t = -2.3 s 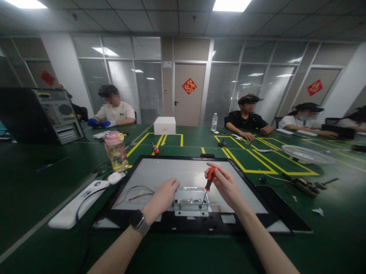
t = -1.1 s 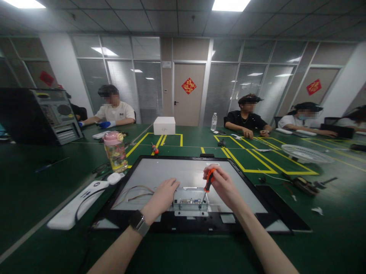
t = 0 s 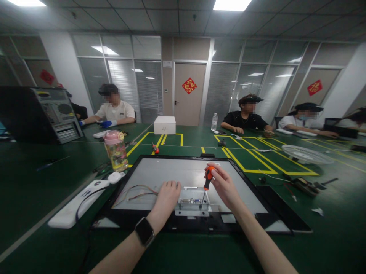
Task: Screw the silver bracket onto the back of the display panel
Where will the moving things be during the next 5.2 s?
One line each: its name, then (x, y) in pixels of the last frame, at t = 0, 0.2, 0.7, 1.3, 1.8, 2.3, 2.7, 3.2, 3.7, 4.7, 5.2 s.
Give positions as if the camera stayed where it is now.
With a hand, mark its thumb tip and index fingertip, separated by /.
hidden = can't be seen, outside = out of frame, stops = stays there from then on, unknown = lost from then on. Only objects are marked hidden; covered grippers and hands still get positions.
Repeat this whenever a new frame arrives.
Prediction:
left hand: (173, 191)/(179, 188) (171, 191)/(181, 189) (169, 177)/(172, 174) (166, 173)/(168, 177) (169, 188)/(174, 190) (170, 190)/(174, 188) (172, 187)/(177, 186) (173, 186)/(179, 188) (172, 188)/(180, 188) (178, 186)/(180, 191) (177, 186)/(180, 190)

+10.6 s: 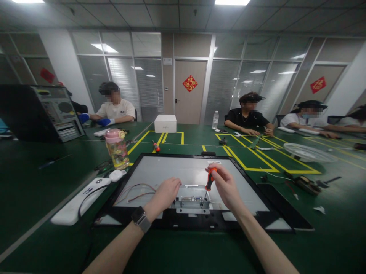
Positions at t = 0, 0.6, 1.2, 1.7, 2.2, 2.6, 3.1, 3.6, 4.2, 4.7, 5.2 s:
orange and black screwdriver: (209, 184) (209, 184) (207, 183) (207, 184) (208, 184) (207, 184) (207, 184) (206, 184) (200, 183) (195, 186) (195, 186)
right hand: (212, 172)/(210, 169) (213, 170)/(209, 167) (212, 172)/(207, 164) (211, 174)/(207, 169) (211, 173)/(207, 168) (213, 170)/(205, 162) (211, 173)/(206, 166) (209, 174)/(205, 164) (207, 174)/(208, 166) (202, 178)/(203, 170) (202, 177)/(203, 170)

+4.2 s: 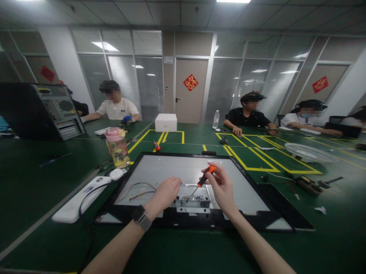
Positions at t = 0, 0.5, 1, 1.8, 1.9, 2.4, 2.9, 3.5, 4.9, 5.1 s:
orange and black screwdriver: (201, 183) (196, 186) (196, 185) (194, 181) (199, 177) (210, 175) stops
left hand: (180, 183)/(181, 187) (179, 183)/(181, 187) (180, 183)/(181, 187) (180, 183)/(181, 188) (180, 184)/(182, 188) (184, 196)/(181, 198) (182, 203)/(182, 207) (181, 203)/(182, 208) (181, 198)/(184, 201) (178, 198)/(184, 201)
right hand: (208, 173)/(209, 165) (203, 177)/(204, 169) (203, 177)/(204, 169) (204, 175)/(202, 164) (210, 170)/(209, 161) (216, 168)/(216, 172) (215, 169)/(215, 172) stops

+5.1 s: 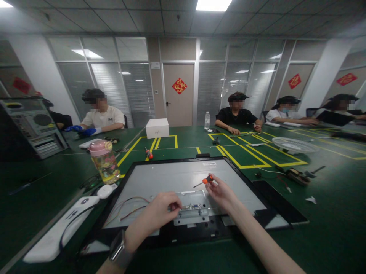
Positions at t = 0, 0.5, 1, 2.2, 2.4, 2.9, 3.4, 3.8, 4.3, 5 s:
orange and black screwdriver: (205, 180) (205, 181) (205, 180) (194, 192) (193, 193) (190, 195) (188, 195) (184, 195) (176, 196) (183, 192)
left hand: (175, 211)/(181, 213) (179, 210)/(183, 217) (179, 214)/(180, 220) (171, 195)/(175, 198) (172, 194)/(175, 196) (171, 194)/(173, 196) (169, 193)/(172, 195) (171, 197)/(177, 195) unknown
right hand: (208, 175)/(210, 176) (209, 176)/(210, 176) (208, 174)/(210, 176) (201, 181)/(201, 173) (200, 182)/(200, 174) (198, 187)/(194, 178) (195, 186)/(190, 176) (193, 187)/(186, 177) (179, 189)/(171, 180) (186, 182)/(184, 172)

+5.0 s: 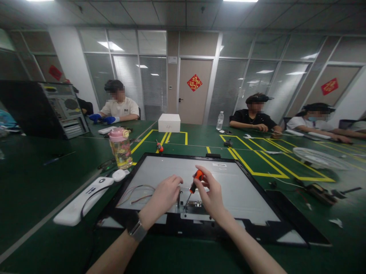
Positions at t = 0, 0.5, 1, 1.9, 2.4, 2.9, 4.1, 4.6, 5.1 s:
orange and black screwdriver: (193, 188) (214, 177) (211, 178) (210, 180) (210, 179) (210, 179) (200, 187) (199, 188) (198, 190)
left hand: (178, 187)/(183, 187) (184, 206)/(186, 211) (186, 208)/(188, 216) (185, 205)/(191, 212) (185, 208)/(187, 214) (183, 208)/(185, 216) (174, 190)/(176, 193) stops
right hand: (197, 179)/(195, 168) (221, 166)/(220, 164) (219, 166)/(218, 163) (218, 167)/(217, 164) (218, 167)/(217, 163) (219, 167)/(220, 165) (202, 178)/(205, 166) (201, 179)/(204, 167) (199, 183)/(201, 169)

